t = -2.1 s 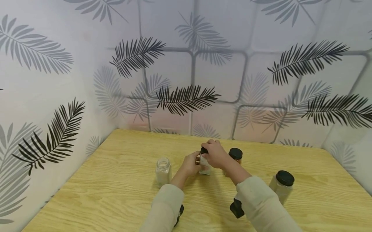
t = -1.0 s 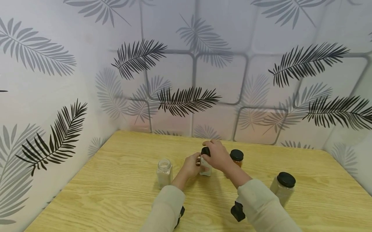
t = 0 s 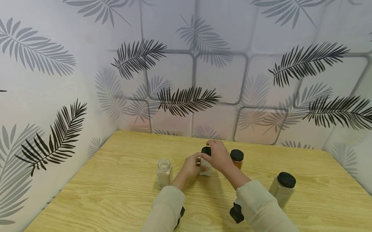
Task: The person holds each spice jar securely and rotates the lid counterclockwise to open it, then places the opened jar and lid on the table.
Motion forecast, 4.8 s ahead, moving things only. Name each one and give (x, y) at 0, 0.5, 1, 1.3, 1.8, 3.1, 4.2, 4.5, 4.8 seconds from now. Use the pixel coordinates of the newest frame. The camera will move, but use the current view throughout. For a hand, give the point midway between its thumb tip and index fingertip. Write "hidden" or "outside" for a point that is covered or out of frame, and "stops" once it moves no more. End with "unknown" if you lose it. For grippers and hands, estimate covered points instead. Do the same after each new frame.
black lid of white spice jar: (206, 150) (206, 151) (205, 151) (206, 151) (206, 151) (206, 150) (209, 148) (211, 148) (215, 151)
right hand: (203, 146) (202, 146) (202, 146) (202, 146) (202, 146) (202, 145) (204, 144) (206, 145) (210, 149)

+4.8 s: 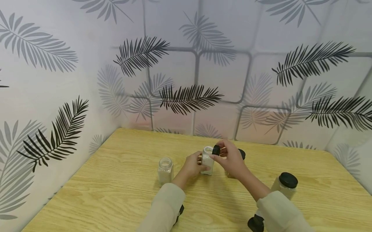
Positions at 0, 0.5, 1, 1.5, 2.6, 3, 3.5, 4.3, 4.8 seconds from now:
black lid of white spice jar: (216, 150) (217, 167) (213, 186) (211, 190) (207, 190) stops
left hand: (207, 157) (207, 157) (207, 157) (207, 157) (207, 157) (207, 157) (207, 157) (205, 160) (204, 166)
right hand: (212, 148) (213, 161) (211, 181) (208, 185) (205, 186) (205, 186) (206, 186) (224, 172) (232, 167)

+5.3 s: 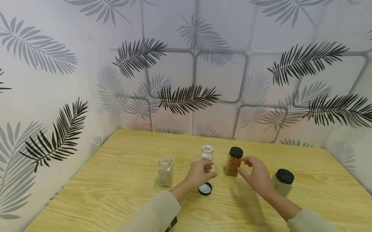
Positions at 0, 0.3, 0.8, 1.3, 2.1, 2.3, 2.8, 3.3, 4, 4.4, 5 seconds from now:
left hand: (214, 165) (222, 165) (228, 160) (229, 157) (231, 156) (232, 157) (234, 158) stops
right hand: (236, 161) (239, 159) (237, 155) (234, 146) (232, 146) stops

